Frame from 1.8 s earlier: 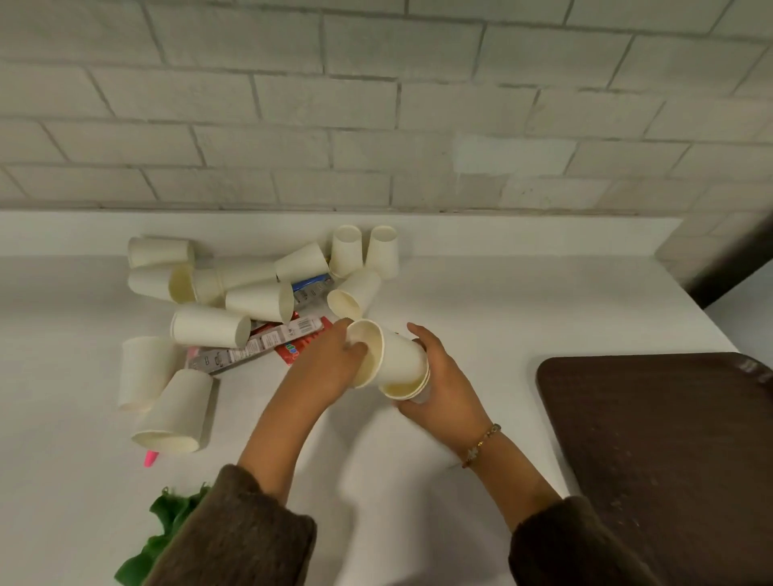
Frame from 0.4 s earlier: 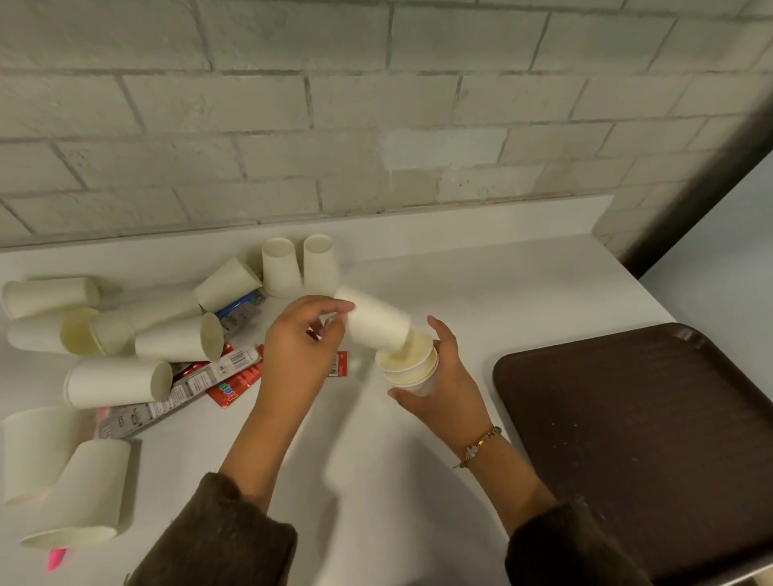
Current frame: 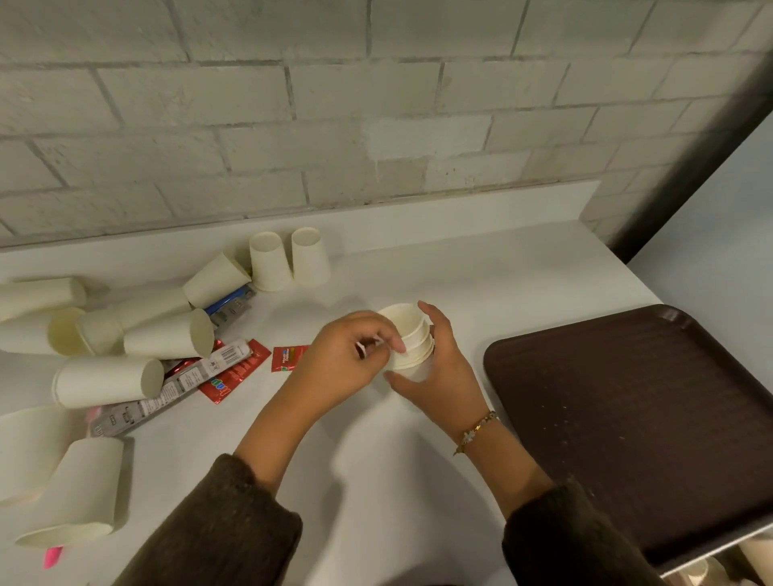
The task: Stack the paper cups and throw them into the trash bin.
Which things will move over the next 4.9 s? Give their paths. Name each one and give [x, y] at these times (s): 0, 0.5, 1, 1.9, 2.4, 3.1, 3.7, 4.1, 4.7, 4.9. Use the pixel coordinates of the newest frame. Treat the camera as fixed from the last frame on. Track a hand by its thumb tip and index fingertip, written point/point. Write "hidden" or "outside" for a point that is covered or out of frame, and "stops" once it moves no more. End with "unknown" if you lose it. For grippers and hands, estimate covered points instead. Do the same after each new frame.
stack of white paper cups: [411, 350] [420, 331] [436, 333] outside outside outside outside outside outside outside
white paper cup: [402, 329] [418, 314] [438, 316] hidden hidden hidden hidden hidden hidden hidden
white paper cup: [310, 256] [310, 256] [328, 264] outside outside [733, 578] outside outside outside outside
left hand: [385, 345]/[404, 352] [327, 245]/[299, 212] [338, 274]/[329, 236] outside outside outside/[727, 562] outside/[734, 583] outside outside outside
right hand: [383, 374]/[415, 303] [395, 355]/[438, 298] [411, 356]/[459, 303] outside outside outside outside outside outside outside

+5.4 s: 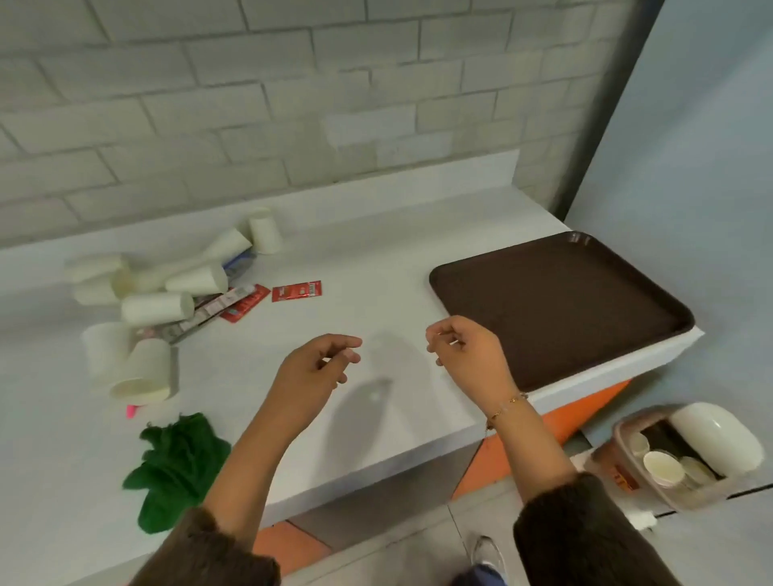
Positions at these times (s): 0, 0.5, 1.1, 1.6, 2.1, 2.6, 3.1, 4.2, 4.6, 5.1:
white paper cup: [145, 372] [145, 372] [145, 372] [172, 352] [251, 316] [304, 302] [345, 317] [386, 304] [385, 290] [360, 288]
white paper cup: [103, 288] [103, 288] [103, 288] [111, 290] [196, 259] [234, 240] [292, 266] [385, 297] [384, 281] hidden
white paper cup: [157, 309] [157, 309] [157, 309] [157, 309] [247, 308] [330, 325] [330, 325] [330, 325] [350, 325] [365, 291]
packaged blue toothbrush: [238, 262] [238, 262] [238, 262] [238, 262] [217, 291] [237, 279] stops
left hand: [346, 346]/[362, 338] [152, 332]/[163, 324] [69, 293]/[43, 293] [106, 270]/[89, 262] [203, 257]/[184, 250] [233, 246]/[217, 239] [276, 270]/[290, 255] [389, 305]/[389, 282] [327, 300]/[342, 281] [339, 256]/[339, 245]
right hand: [436, 338]/[426, 340] [296, 318]/[288, 321] [135, 389]/[149, 341] [170, 364]/[165, 322] [261, 316]/[257, 287] [313, 299]/[300, 277] [352, 324]/[343, 299] [374, 323]/[376, 291] [373, 307]/[389, 268] [346, 296]/[352, 261]

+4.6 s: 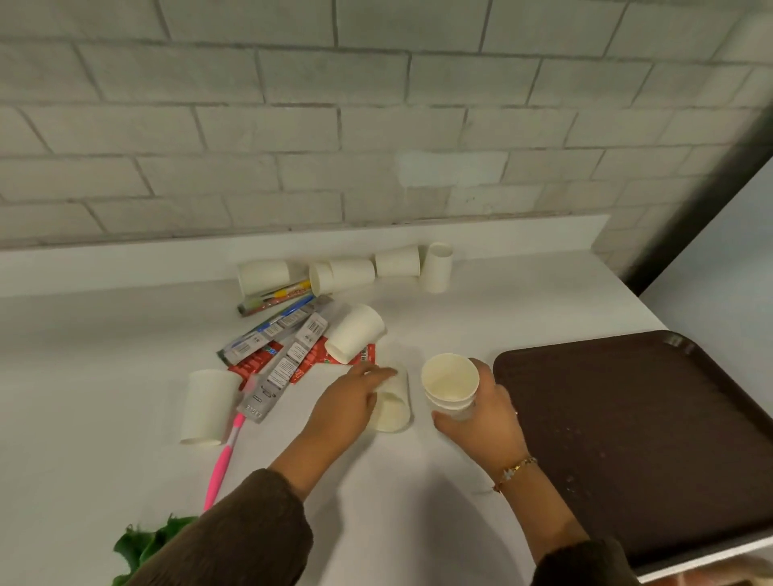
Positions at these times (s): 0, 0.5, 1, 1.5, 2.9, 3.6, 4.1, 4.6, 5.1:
white paper cup: [451, 393] [422, 393] [409, 385] [415, 384] [400, 281] [652, 361] outside outside outside
white paper cup: [389, 401] [417, 372] [419, 367] [428, 367] hidden hidden hidden hidden hidden
white paper cup: [210, 407] [210, 407] [222, 381] [307, 362] [359, 348] [516, 403] outside outside outside
white paper cup: [355, 333] [355, 333] [355, 333] [355, 333] [380, 321] [515, 380] outside outside outside
left hand: [376, 391]/[396, 367] [406, 353]/[405, 332] [256, 386]/[216, 362] [315, 389]/[308, 325] [376, 370]/[365, 316] [543, 416]/[517, 366] outside outside outside
right hand: [434, 417]/[458, 365] [405, 401]/[418, 356] [385, 410]/[425, 340] [390, 408]/[430, 343] [379, 286]/[410, 267] [650, 363]/[697, 376] outside outside outside

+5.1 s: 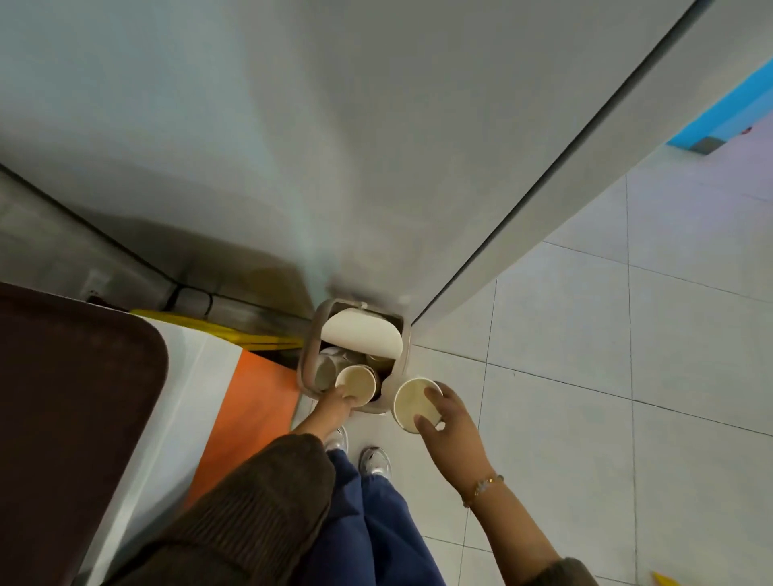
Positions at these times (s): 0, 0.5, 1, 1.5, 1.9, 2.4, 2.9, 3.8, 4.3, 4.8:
white paper cup: [415, 404] [415, 399] [404, 400] [394, 407] [378, 395] [373, 369] [373, 369] [373, 369] hidden hidden
white paper cup: [355, 385] [361, 374] [347, 365] [358, 358] [358, 348] hidden hidden hidden hidden hidden
white paper cup: [355, 385] [361, 374] [344, 365] [358, 358] [358, 347] hidden hidden hidden hidden hidden
small trash bin with white swing lid: [354, 355] [354, 355] [354, 355] [354, 355] [354, 355] [358, 353] [358, 346] [358, 350] [280, 561] hidden
left hand: [357, 401]/[349, 394] [366, 379]/[363, 379] [350, 379]/[341, 370] [356, 375]/[354, 337] [349, 349]/[348, 331] [320, 367]/[305, 342] [320, 362]/[309, 343] [331, 369]/[326, 342] outside unknown
right hand: [416, 414]/[423, 384] [413, 410]/[422, 381] [402, 412]/[411, 381] [390, 420]/[397, 388] [373, 414]/[380, 377] [386, 381]/[398, 370] [390, 365]/[405, 336] [378, 384]/[381, 370] outside unknown

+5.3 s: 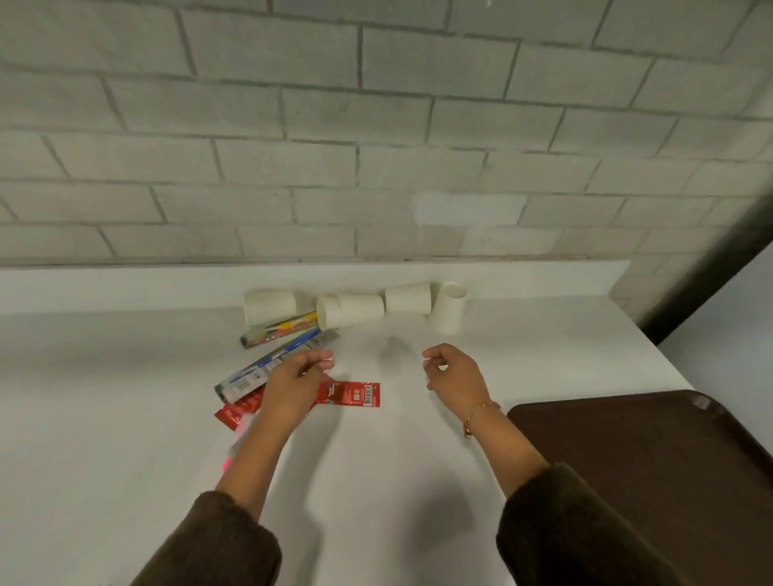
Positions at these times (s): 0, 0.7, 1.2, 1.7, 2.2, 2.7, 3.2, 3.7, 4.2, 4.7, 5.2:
white paper cup: [449, 307] [445, 303] [446, 324] [420, 355] [429, 357] [428, 364] [464, 360] [483, 376] [453, 386] [425, 429] [434, 434]
nested pair of white paper cups: [350, 309] [356, 305] [397, 307] [408, 309] [431, 322] [412, 345] hidden hidden hidden hidden hidden
white paper cup: [269, 307] [269, 307] [269, 307] [269, 307] [273, 307] [384, 297] [466, 324] [486, 342] hidden hidden hidden
white paper cup: [408, 298] [408, 298] [408, 298] [408, 298] [408, 298] [408, 298] [408, 298] [419, 309] [441, 323] [428, 390] [440, 403]
pink toothbrush: [230, 459] [230, 459] [230, 459] [230, 459] [230, 459] [230, 459] [230, 459] [230, 459] [230, 459] [230, 459] [231, 436]
packaged yellow toothbrush: [279, 329] [279, 329] [294, 320] stops
left hand: [326, 361]/[333, 352] [344, 306]/[348, 292] [379, 302]/[385, 293] [412, 316]/[411, 268] [261, 324]/[263, 293] [369, 308]/[384, 241] [410, 292]/[422, 267] [426, 319]/[424, 297] [460, 331]/[435, 307] [446, 413]/[427, 372] [264, 429]/[235, 408]
right hand: [429, 362]/[421, 355] [441, 303]/[449, 281] [469, 307]/[470, 312] [407, 358]/[425, 332] [410, 365]/[434, 340] [412, 384]/[430, 349] [441, 375]/[475, 347] [462, 392]/[494, 363] [435, 406]/[462, 363] [400, 438]/[442, 368] [404, 451]/[451, 387]

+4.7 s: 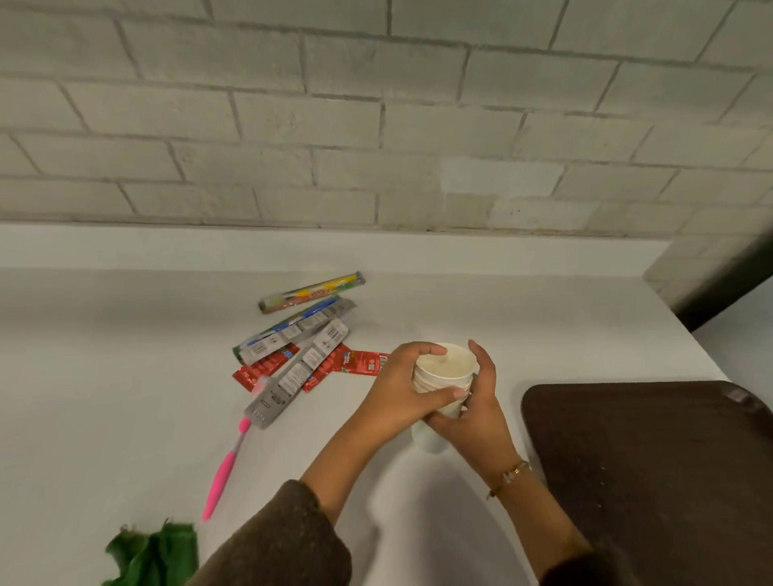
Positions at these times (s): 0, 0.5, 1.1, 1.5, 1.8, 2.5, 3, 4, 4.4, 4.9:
white paper cup: [440, 405] [448, 411] [451, 417] [478, 418] [575, 433] outside outside outside stops
white paper cup: [444, 366] [456, 387] [456, 395] hidden hidden hidden hidden hidden hidden hidden
pink toothbrush: [234, 452] [242, 415] [251, 368] [267, 387] [387, 368] outside outside outside outside outside
packaged green toothbrush: [298, 372] [298, 372] [298, 372] [314, 357] [422, 354] outside outside outside outside hidden
left hand: [462, 390]/[445, 348] [278, 393]/[251, 371] [253, 364]/[257, 346] [306, 374]/[298, 368] [412, 380]/[407, 382] outside outside outside outside outside
right hand: [413, 412]/[461, 344] [416, 425]/[469, 364] [419, 429]/[476, 369] [444, 432]/[505, 401] [539, 445]/[601, 446] outside outside outside outside outside

